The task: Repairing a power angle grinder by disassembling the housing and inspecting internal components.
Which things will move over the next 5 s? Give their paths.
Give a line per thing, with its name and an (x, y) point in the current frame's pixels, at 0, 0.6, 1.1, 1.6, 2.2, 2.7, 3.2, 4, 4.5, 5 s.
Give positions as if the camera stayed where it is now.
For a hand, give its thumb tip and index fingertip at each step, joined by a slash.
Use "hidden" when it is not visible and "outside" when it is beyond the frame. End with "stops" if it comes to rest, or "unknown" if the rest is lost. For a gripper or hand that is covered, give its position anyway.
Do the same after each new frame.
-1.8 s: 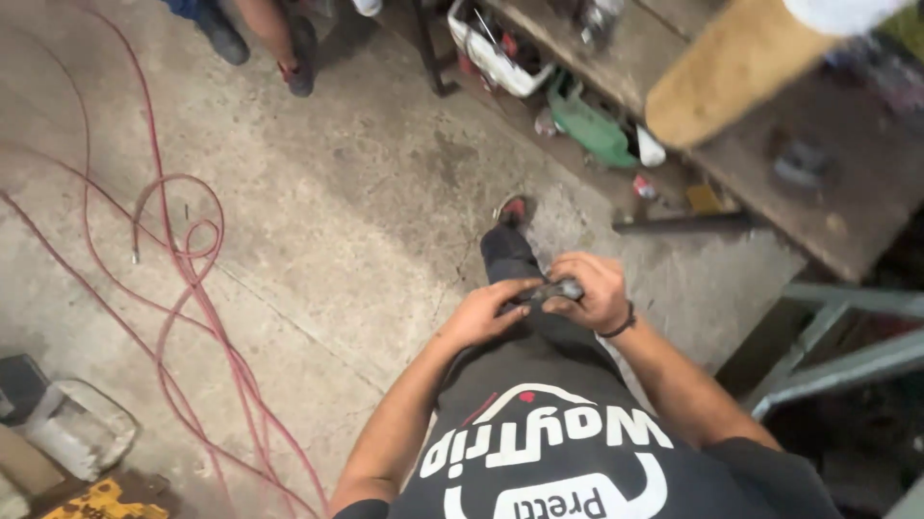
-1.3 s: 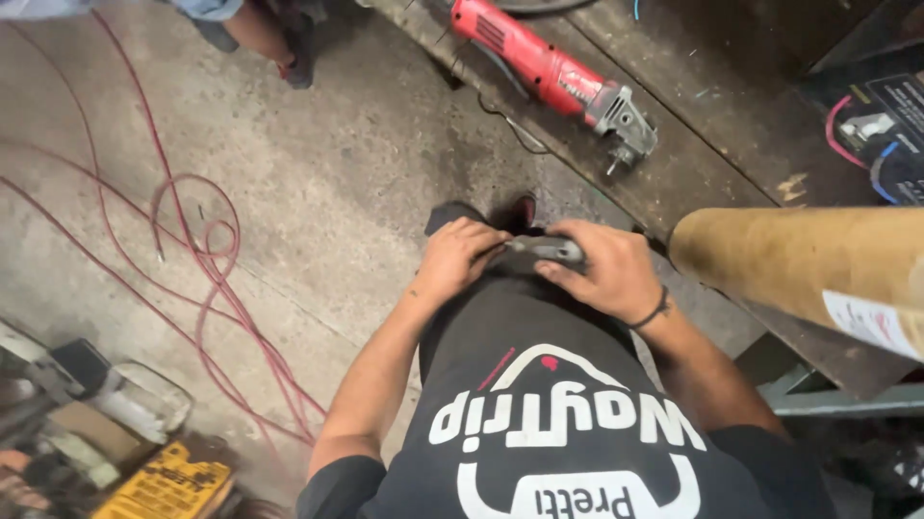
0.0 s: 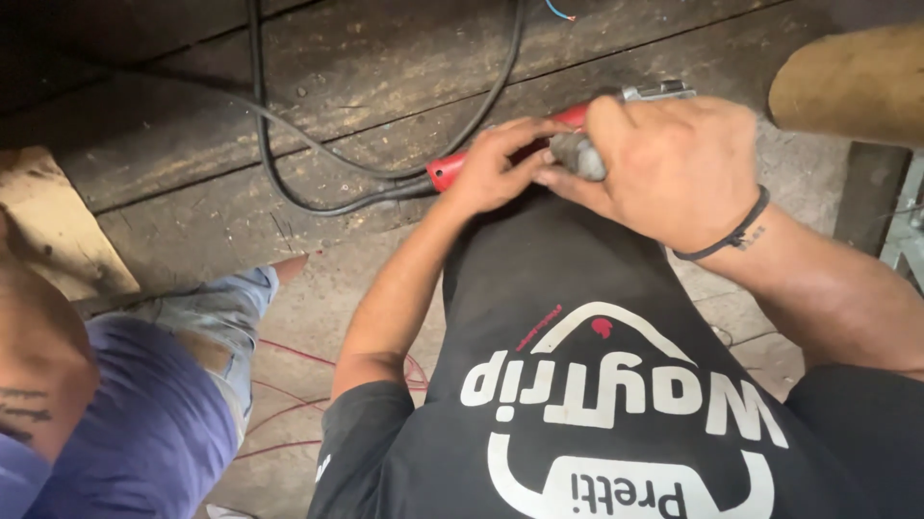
red angle grinder: (556, 130) (552, 130) (546, 135) (544, 142) (546, 149) (546, 149) (546, 149) (558, 142) (554, 150) (559, 140)
gray-handled screwdriver: (575, 153) (576, 135) (562, 149) outside (400, 18) stops
left hand: (553, 151)/(568, 131) (556, 140)/(562, 124) (553, 146)/(559, 132) (397, 76)/(400, 79) (414, 134)/(390, 105) (233, 34)/outside outside outside outside outside
right hand: (529, 175)/(629, 150) (588, 170)/(579, 151) (551, 191)/(582, 156) (642, 74)/(639, 34) outside outside (521, 83)/(524, 53) (558, 115)/(563, 96) (552, 128)/(555, 111) (541, 154)/(551, 136)

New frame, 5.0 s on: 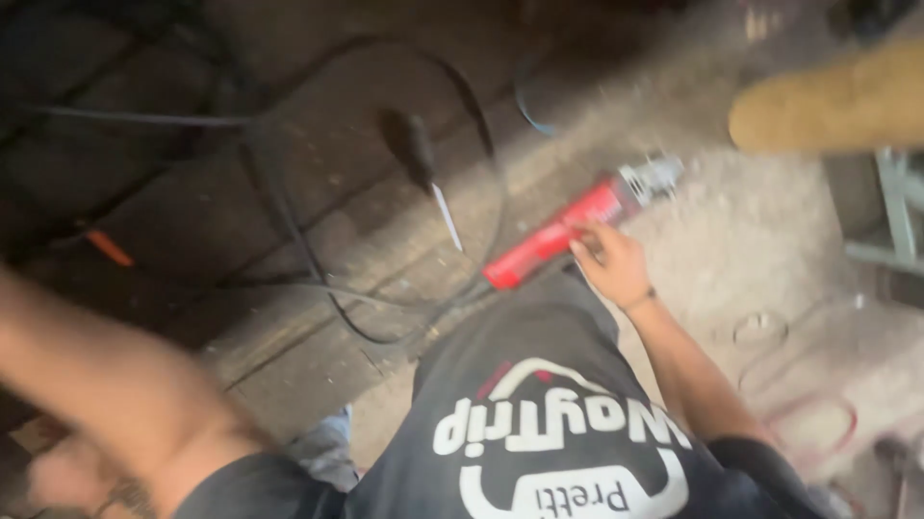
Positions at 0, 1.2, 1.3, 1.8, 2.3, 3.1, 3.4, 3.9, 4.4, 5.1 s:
red angle grinder: (577, 223) (590, 206) (589, 209) (585, 212) (595, 188) (662, 215) (666, 219) (634, 212) (631, 215) (620, 206)
left hand: (180, 182)/(176, 194) (566, 260)/(563, 202) (574, 266)/(561, 206) (590, 287)/(557, 234) (578, 286)/(556, 182) outside (91, 467)/(81, 406) (62, 438)/(71, 398) (57, 441)/(63, 410) outside
right hand: (572, 243)/(574, 226) (594, 289)/(587, 272) (583, 281)/(573, 262) (562, 245)/(557, 221) (579, 243)/(568, 187) (646, 264)/(620, 209) (651, 269)/(630, 209) (619, 266)/(614, 197) (607, 267)/(606, 208) (628, 232)/(594, 207)

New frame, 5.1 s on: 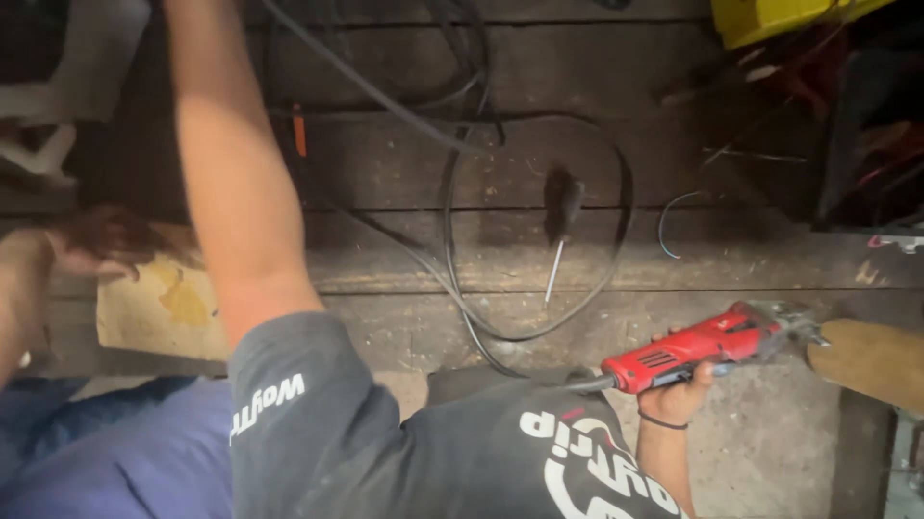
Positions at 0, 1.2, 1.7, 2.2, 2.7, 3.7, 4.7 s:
red angle grinder: (707, 346) (695, 329) (699, 335) (706, 342) (719, 337) (694, 346) (685, 344)
gray-handled screwdriver: (560, 231) (560, 231) (560, 231) (562, 233) (764, 369) (835, 416) (817, 370)
left hand: (170, 99)/(172, 106) (580, 352)/(563, 329) (617, 355)/(612, 315) (543, 270)/(543, 250) (698, 368)/(701, 356) (616, 369)/(608, 336) (620, 366)/(610, 332)
right hand: (708, 370)/(681, 336) (662, 342)/(623, 358) (654, 341)/(630, 359) (648, 388)/(652, 388) (780, 391)/(769, 346) (867, 445)/(871, 417) (825, 392)/(836, 370)

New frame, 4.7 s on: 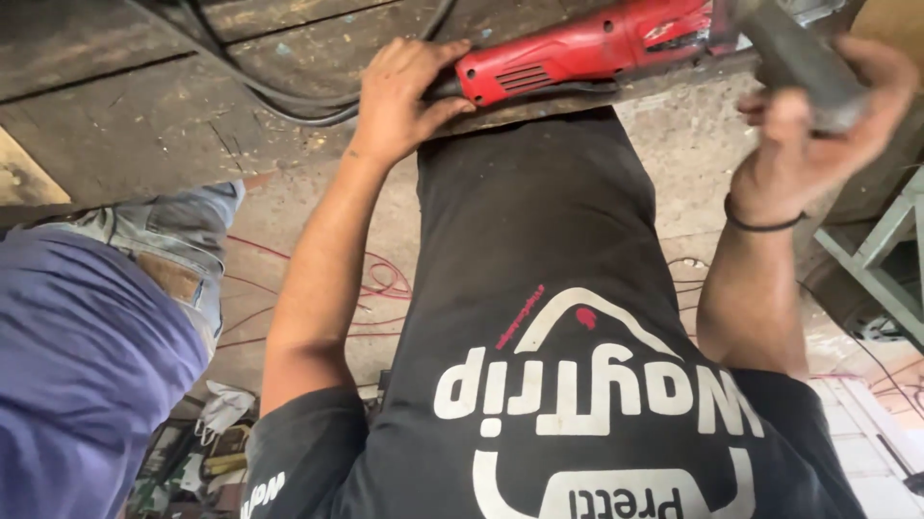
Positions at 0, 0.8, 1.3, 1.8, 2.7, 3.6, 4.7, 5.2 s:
red angle grinder: (614, 46) (597, 42) (609, 46) (592, 64) (585, 26) hidden hidden hidden
gray-handled screwdriver: (794, 61) outside outside (618, 1) outside hidden hidden hidden
left hand: (476, 108)/(466, 47) (474, 100)/(458, 36) (483, 123)/(470, 65) (484, 124)/(468, 61) (522, 220)/(506, 195) (459, 356)/(459, 349) (280, 415)/(282, 409) (144, 404)/(139, 396)
right hand: (790, 107)/(840, 52) (570, 11)/outside unknown

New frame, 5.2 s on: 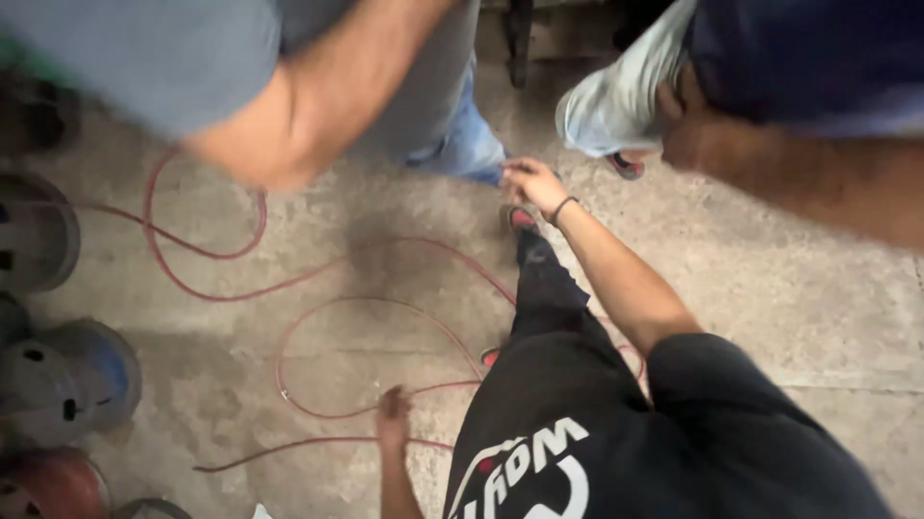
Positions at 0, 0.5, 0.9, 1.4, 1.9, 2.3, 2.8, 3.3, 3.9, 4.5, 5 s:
cream plastic tub of hex keys: hidden hidden hidden (616, 66) (569, 231) (493, 271) (550, 209) (573, 172) (608, 269) outside outside
metal locking pliers: hidden hidden hidden hidden hidden outside outside outside (748, 184) outside outside
left hand: (401, 402)/(398, 389) (450, 30)/(450, 41) outside outside (492, 257)/(484, 236) (463, 295)/(471, 287) (456, 33)/(465, 22) (476, 31)/(489, 21) (567, 278)/(562, 269) (898, 332)/(888, 332) outside
right hand: (506, 182)/(503, 173) (583, 58)/(579, 61) (622, 47)/(620, 51) (601, 105)/(607, 105) (605, 264)/(604, 269) (592, 206)/(597, 211) outside outside (742, 218)/(737, 218) outside outside

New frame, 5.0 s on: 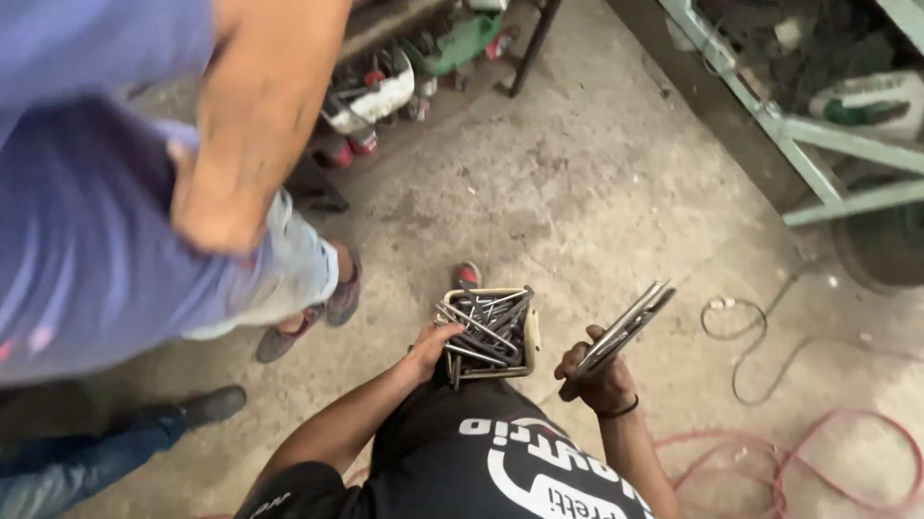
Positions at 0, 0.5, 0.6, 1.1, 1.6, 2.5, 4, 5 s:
cream plastic tub of hex keys: (487, 333) (462, 110) (452, 95) outside outside outside hidden hidden
metal locking pliers: (618, 332) (617, 103) (620, 74) outside outside outside outside outside
left hand: (469, 324)/(467, 326) (439, 124)/(435, 134) (428, 116)/(427, 125) outside outside outside outside outside
right hand: (615, 362)/(590, 326) (602, 103)/(594, 115) (602, 79)/(599, 86) outside outside unknown

